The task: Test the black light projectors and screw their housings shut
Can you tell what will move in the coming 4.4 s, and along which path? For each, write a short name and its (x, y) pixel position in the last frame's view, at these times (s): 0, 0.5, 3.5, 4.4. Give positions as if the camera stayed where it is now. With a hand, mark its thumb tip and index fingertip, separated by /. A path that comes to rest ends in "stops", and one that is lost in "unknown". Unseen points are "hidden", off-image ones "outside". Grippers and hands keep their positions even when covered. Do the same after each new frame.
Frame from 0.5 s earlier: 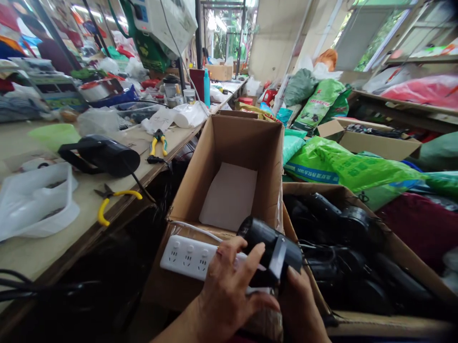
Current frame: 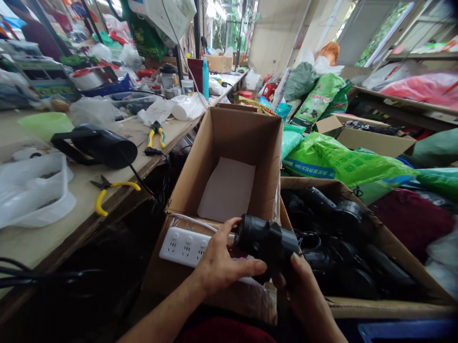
black light projector: (267, 243) (258, 249) hidden hidden
black light projector: hidden hidden (395, 230) (341, 260)
left hand: (262, 263)/(245, 219) (237, 218)/(237, 242) (272, 243)/(261, 232) (331, 277)/(329, 240)

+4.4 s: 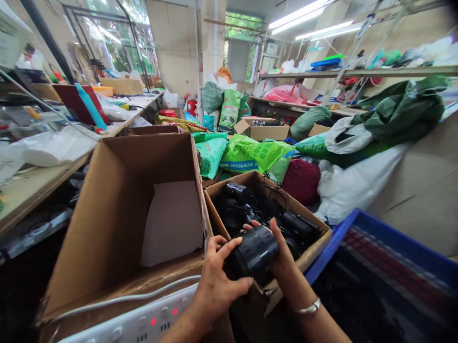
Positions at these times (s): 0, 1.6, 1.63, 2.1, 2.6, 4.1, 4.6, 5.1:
black light projector: (255, 252) (183, 263) (186, 264) (216, 253) (220, 272) (143, 271) (149, 270) (148, 271)
left hand: (249, 278)/(241, 240) (181, 277)/(170, 271) (186, 278)/(175, 270) (209, 268)/(198, 263) (177, 308)/(176, 282) (112, 302)/(101, 291) (118, 297)/(109, 281) (115, 299)/(108, 283)
right hand: (272, 217)/(254, 224) (257, 232)/(258, 229) (255, 236)/(256, 232) (268, 275)/(270, 270) (226, 241)/(225, 237) (189, 321)/(180, 323) (187, 320)/(186, 321) (184, 321)/(187, 319)

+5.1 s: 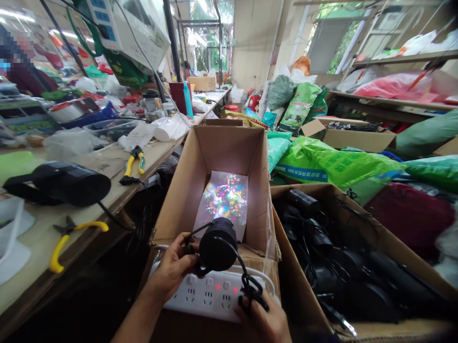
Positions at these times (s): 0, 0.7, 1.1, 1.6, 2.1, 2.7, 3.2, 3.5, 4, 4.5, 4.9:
black light projector: (218, 245) (219, 246) (221, 249) (222, 243) (265, 266) (268, 279) (249, 306) (256, 306) (268, 295) (271, 335) outside
left hand: (201, 256)/(193, 240) (201, 257)/(193, 242) (202, 259)/(194, 242) (212, 265)/(209, 255) (250, 321)/(270, 302) (237, 321)/(251, 272) (241, 267)/(245, 251) (243, 259)/(248, 252) (245, 237)/(255, 250) (247, 302)/(259, 253) (260, 300)/(258, 256)
right hand: (242, 305)/(242, 305) (242, 306)/(243, 306) (243, 309)/(242, 306) (258, 290)/(255, 286) (285, 296)/(279, 262) (276, 321)/(282, 271) (275, 293)/(248, 322) (281, 290)/(250, 338) (277, 310)/(266, 331) (306, 319)/(278, 314) outside

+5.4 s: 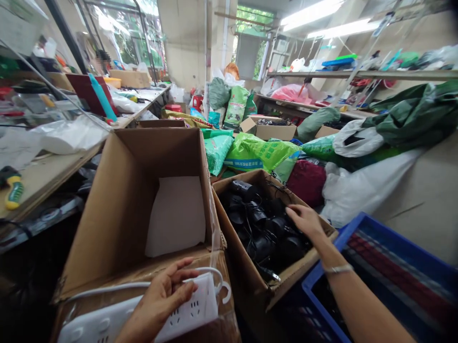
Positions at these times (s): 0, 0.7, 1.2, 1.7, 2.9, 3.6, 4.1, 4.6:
black light projector: hidden (247, 187) (195, 251) (182, 240) (131, 239) (129, 236) (129, 245) (120, 250)
left hand: (195, 277)/(193, 261) (192, 269)/(187, 250) (187, 273)/(178, 239) (170, 273)/(161, 244) (101, 287)/(101, 252) (106, 266)/(106, 250) (102, 278)/(105, 259) (94, 287)/(95, 268)

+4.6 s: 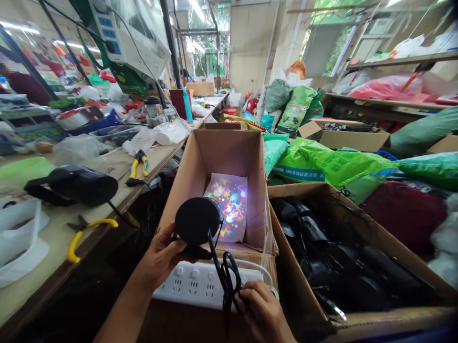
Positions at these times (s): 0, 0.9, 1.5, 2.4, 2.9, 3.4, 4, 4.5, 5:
black light projector: (198, 221) (218, 228) (244, 265) (255, 266) (260, 275) hidden hidden hidden hidden
left hand: (190, 240)/(187, 228) (201, 249)/(198, 222) (228, 286)/(237, 255) (273, 327)/(261, 261) (251, 301)/(233, 236) (270, 328)/(261, 261) (250, 284)/(244, 257) (226, 272)/(223, 253) (246, 255)/(254, 255)
right hand: (247, 301)/(238, 299) (255, 285)/(255, 287) (260, 290)/(268, 248) (270, 279)/(270, 252) (280, 295)/(273, 263) unknown

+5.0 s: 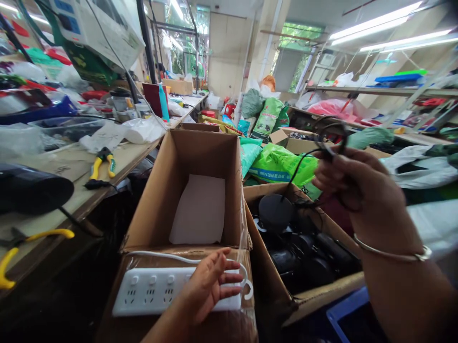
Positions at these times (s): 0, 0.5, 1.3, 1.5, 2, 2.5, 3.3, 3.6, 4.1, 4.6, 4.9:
black light projector: (276, 214) (228, 251) (199, 227) (191, 227) (188, 221) (184, 228) (185, 221) (188, 220) (187, 222) (188, 222) (193, 225)
left hand: (224, 251)/(232, 251) (213, 256)/(220, 246) (182, 243)/(183, 236) (179, 242)/(181, 239) (165, 244)/(168, 231) (163, 244)/(163, 227) (173, 232)/(174, 232) (175, 230)/(175, 231) (173, 231)/(174, 232) (173, 230)/(177, 224) (177, 234)/(178, 224)
right hand: (330, 162)/(325, 162) (294, 268)/(269, 216) (259, 278)/(259, 277) (249, 297)/(243, 259) (227, 288)/(228, 281) (221, 296)/(220, 293) (223, 296)/(218, 295) (222, 296)/(219, 295) (222, 297)/(219, 296) stops

